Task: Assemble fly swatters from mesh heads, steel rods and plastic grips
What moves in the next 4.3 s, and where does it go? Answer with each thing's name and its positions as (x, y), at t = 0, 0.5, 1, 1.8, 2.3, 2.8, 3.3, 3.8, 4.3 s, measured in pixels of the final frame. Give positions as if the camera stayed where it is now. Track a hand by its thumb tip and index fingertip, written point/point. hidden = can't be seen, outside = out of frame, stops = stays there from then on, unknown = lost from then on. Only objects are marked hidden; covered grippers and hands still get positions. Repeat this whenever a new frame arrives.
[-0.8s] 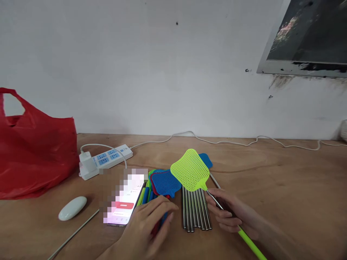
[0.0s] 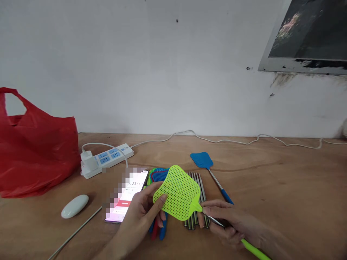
lime green mesh swatter head: (178, 193) (176, 192) (173, 193) (185, 188) (162, 177) (163, 181) (164, 181) (167, 167) (167, 167)
steel rod with lime green grip: (240, 239) (239, 240) (238, 231) (235, 222) (236, 218) (235, 220) (229, 220) (214, 212) (199, 201)
left hand: (169, 194)/(171, 184) (165, 191)/(165, 179) (166, 186)/(165, 183) (170, 197)/(174, 188) (158, 177)/(159, 179) (157, 183)/(158, 180) (156, 185)/(159, 183) (160, 186)/(163, 179) (173, 210)/(176, 211)
right hand: (202, 208)/(204, 228) (200, 209)/(205, 229) (204, 193)/(203, 206) (211, 192)/(200, 188) (216, 181)/(207, 179) (218, 179)/(207, 187) (217, 179)/(209, 192) (219, 176)/(218, 195) (214, 179)/(209, 193)

